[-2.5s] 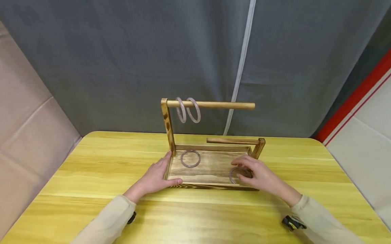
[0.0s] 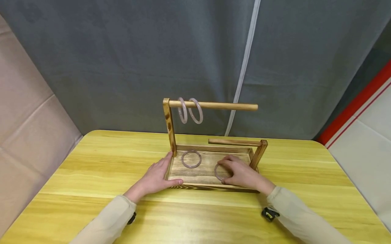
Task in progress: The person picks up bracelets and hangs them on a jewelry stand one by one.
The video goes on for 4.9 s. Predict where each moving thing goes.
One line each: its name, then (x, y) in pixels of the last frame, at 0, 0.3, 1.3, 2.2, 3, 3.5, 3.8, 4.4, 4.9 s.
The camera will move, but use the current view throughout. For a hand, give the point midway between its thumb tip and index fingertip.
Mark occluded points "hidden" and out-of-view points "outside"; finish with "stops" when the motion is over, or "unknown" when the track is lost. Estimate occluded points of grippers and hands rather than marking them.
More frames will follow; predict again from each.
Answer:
translucent pale purple bangle: (224, 172) (218, 173) (213, 173) (213, 172) (217, 171) (223, 170) (228, 168) (240, 157) (255, 142)
right hand: (220, 173) (214, 175) (210, 174) (208, 171) (211, 170) (217, 170) (224, 169) (236, 156) (252, 142)

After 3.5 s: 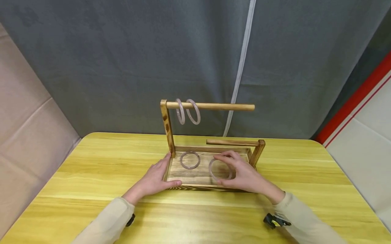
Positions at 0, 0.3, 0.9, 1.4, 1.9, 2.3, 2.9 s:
translucent pale purple bangle: (221, 170) (226, 169) (237, 157) (252, 142) (260, 129) (258, 118) (247, 115)
right hand: (216, 170) (222, 169) (234, 157) (249, 143) (258, 130) (256, 118) (247, 114)

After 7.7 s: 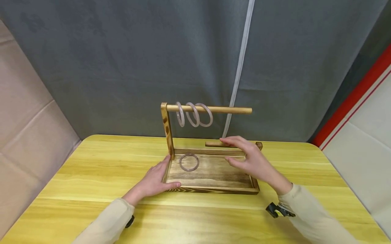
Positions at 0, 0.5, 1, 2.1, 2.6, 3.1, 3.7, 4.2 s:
translucent pale purple bangle: (189, 162) (189, 162) (189, 162) (189, 162) (189, 167) (191, 170) (187, 170) (184, 171)
right hand: (223, 150) (215, 161) (201, 171) (184, 171) (186, 177) (192, 171) (187, 170) (183, 171)

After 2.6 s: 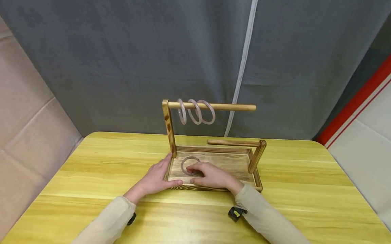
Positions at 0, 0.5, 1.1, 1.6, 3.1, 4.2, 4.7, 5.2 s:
translucent pale purple bangle: (191, 165) (193, 168) (189, 169) (186, 169) (185, 169) (197, 168) (201, 169) (211, 167)
right hand: (188, 175) (194, 169) (189, 168) (185, 169) (180, 169) (190, 168) (196, 169) (206, 167)

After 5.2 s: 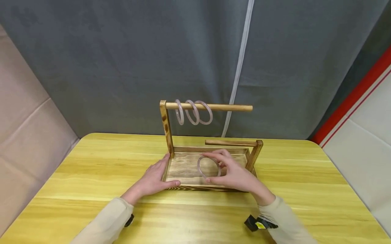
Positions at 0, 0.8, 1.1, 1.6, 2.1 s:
translucent pale purple bangle: (209, 167) (233, 159) (246, 152) (258, 128) (252, 113)
right hand: (204, 167) (228, 160) (241, 153) (255, 129) (250, 112)

